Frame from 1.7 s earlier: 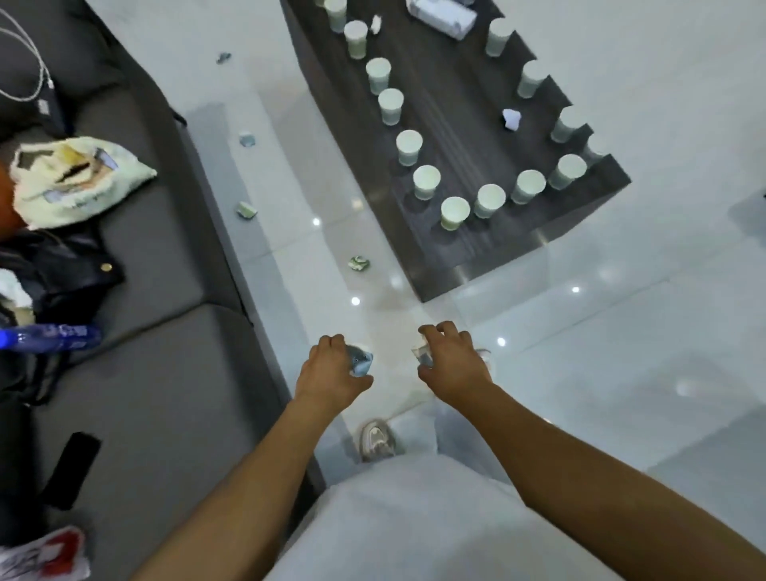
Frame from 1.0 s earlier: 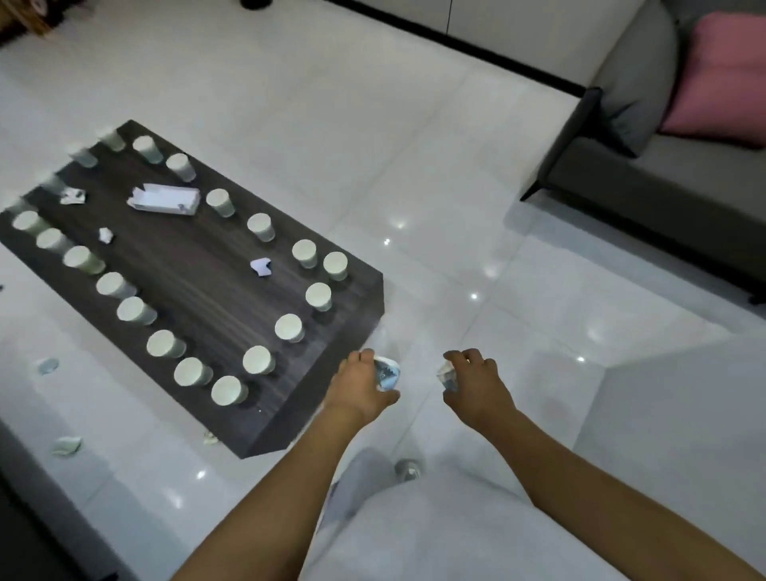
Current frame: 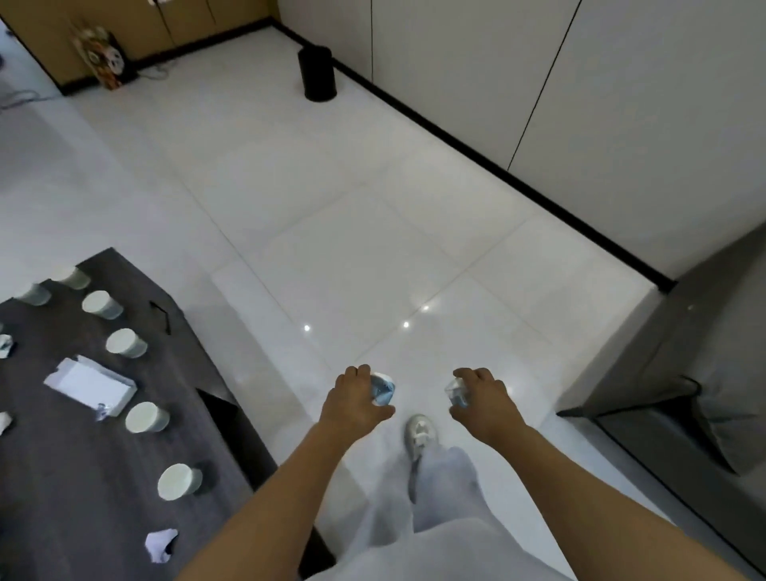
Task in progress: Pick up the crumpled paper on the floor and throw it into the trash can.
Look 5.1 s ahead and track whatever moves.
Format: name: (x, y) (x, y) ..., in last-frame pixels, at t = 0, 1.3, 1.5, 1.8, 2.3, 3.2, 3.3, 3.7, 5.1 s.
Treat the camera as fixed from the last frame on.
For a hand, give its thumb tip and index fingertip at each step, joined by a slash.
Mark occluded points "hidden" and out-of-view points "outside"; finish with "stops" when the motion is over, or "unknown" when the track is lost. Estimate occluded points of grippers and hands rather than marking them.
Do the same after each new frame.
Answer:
crumpled blue and white paper cup: (382, 388) (334, 42) (328, 13) outside outside outside outside (291, 7) hidden
crumpled whitish paper cup: (456, 391) (374, 46) (365, 15) outside outside outside outside (308, 11) hidden
left hand: (395, 405)/(372, 376) (342, 44)/(327, 42) (336, 14)/(321, 11) outside outside outside outside (295, 5)/(286, 8) outside
right hand: (452, 406)/(456, 371) (371, 48)/(372, 43) (363, 17)/(363, 13) outside outside outside outside (307, 10)/(309, 11) outside

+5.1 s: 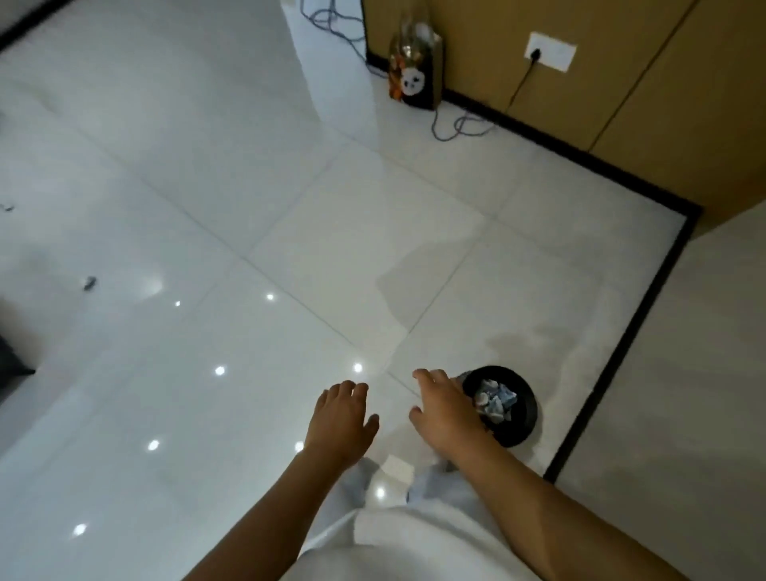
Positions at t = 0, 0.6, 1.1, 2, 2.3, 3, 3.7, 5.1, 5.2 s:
crumpled blue-gray paper wad: (89, 284) (89, 284) (89, 284) (89, 284) (89, 284) (89, 284) (89, 284) outside outside
left hand: (378, 407)/(366, 378) (8, 515)/outside outside outside outside outside outside outside outside
right hand: (414, 400)/(414, 366) (55, 486)/(51, 444) outside outside outside outside (4, 245)/(10, 240) outside outside

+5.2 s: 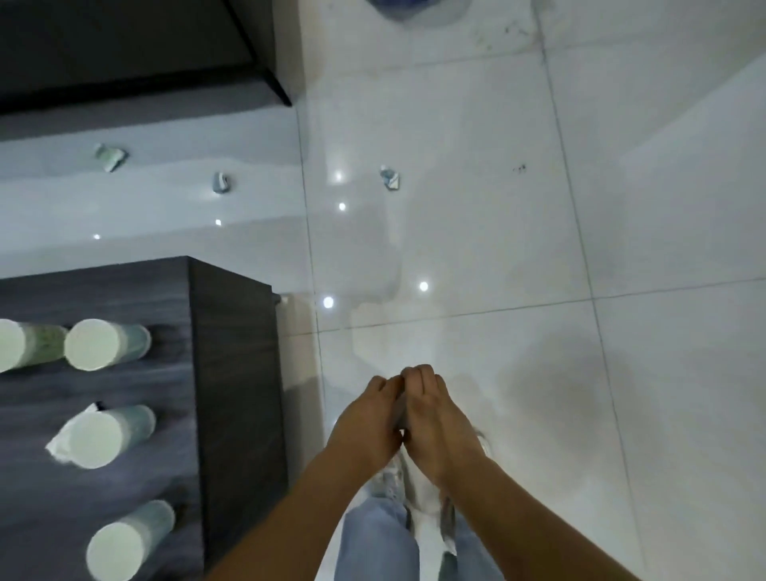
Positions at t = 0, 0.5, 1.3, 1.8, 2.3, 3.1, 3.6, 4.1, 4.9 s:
crumpled blue-gray paper wad: (400, 410) (367, 293) (340, 171) (355, 191) (380, 133) (624, 56) outside outside hidden
small crumpled blue and white paper wad: (390, 178) (390, 178) (390, 178) (387, 173) (426, 111) (693, 125) outside hidden hidden
left hand: (407, 417)/(410, 374) (367, 287)/(373, 275) (332, 169)/(335, 157) (356, 189)/(353, 176) (379, 124)/(381, 107) outside outside unknown
right hand: (408, 420)/(395, 374) (374, 285)/(359, 251) (392, 162)/(385, 139) (392, 185)/(384, 173) (413, 126)/(413, 101) (675, 109)/(746, 83) outside unknown

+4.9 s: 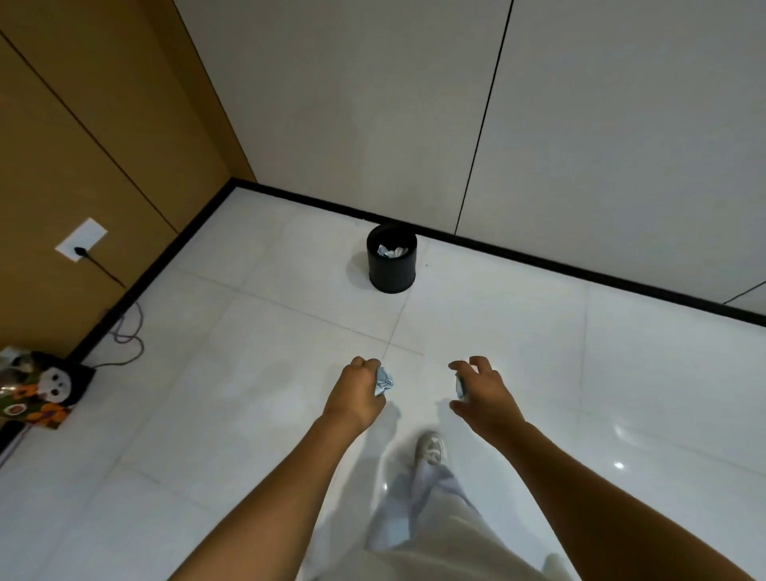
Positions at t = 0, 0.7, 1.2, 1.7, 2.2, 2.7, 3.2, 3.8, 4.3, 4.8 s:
crumpled blue-gray paper wad: (383, 380) (382, 204) (381, 171) (386, 202) (390, 215) hidden hidden hidden hidden hidden
small crumpled blue and white paper wad: (461, 386) (430, 193) (423, 146) (402, 180) hidden hidden hidden hidden hidden hidden
left hand: (375, 391)/(379, 375) (378, 211)/(379, 205) (382, 174)/(378, 170) (385, 204)/(384, 202) (392, 215)/(385, 214) (389, 208)/(379, 206) (386, 180)/(366, 183) (431, 316)/(414, 337) (514, 548)/outside outside
right hand: (454, 401)/(451, 364) (429, 211)/(424, 192) (424, 162)/(416, 148) (403, 191)/(395, 181) (405, 214)/(403, 206) (399, 202)/(394, 194) (390, 171)/(370, 166) (404, 283)/(379, 302) (445, 511)/(426, 562) outside

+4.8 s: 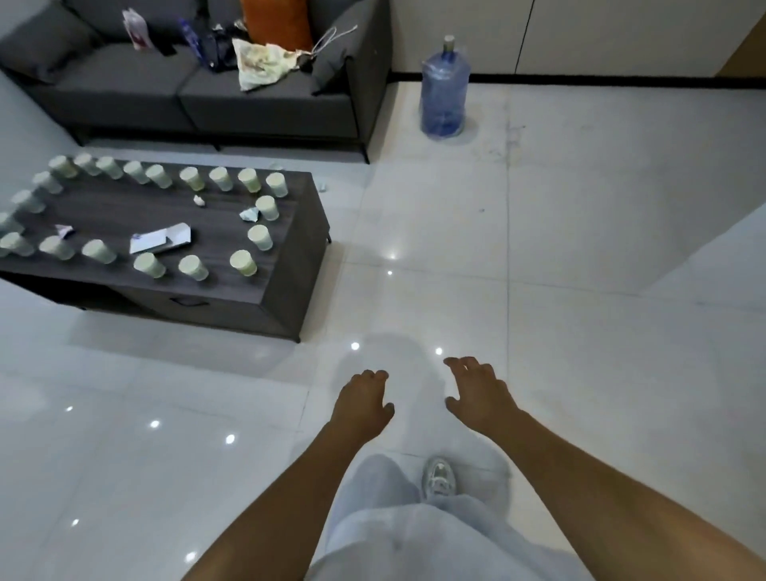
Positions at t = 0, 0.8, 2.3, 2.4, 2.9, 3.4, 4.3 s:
flattened light blue paper cup: (322, 187) (322, 187) (322, 187) (322, 187) (322, 187) (322, 190) (280, 140)
left hand: (391, 400)/(383, 371) (350, 163)/(343, 156) (280, 76)/(271, 84) (282, 84)/(272, 92) (299, 150)/(292, 157) (311, 185)/(307, 189) (285, 136)/(272, 142)
right hand: (447, 395)/(447, 356) (387, 156)/(384, 143) (293, 63)/(284, 65) (293, 71)/(284, 74) (311, 146)/(304, 150) (326, 189)/(316, 190) (279, 142)/(273, 144)

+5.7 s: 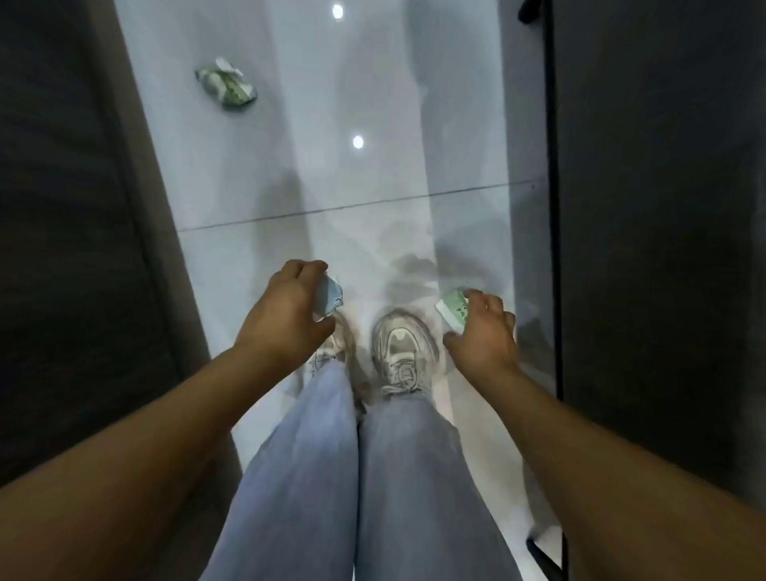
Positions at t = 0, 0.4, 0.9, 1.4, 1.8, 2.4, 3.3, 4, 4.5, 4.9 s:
flattened light blue paper cup: (329, 296) (334, 282) (284, 232) hidden hidden hidden hidden hidden hidden hidden
flattened green and white paper cup: (454, 309) (444, 307) (404, 248) hidden hidden hidden hidden hidden hidden hidden
left hand: (331, 317)/(321, 261) (341, 299)/(330, 258) (288, 257)/(269, 179) unknown
right hand: (450, 330)/(464, 289) (443, 327)/(447, 297) (394, 278)/(393, 215) unknown

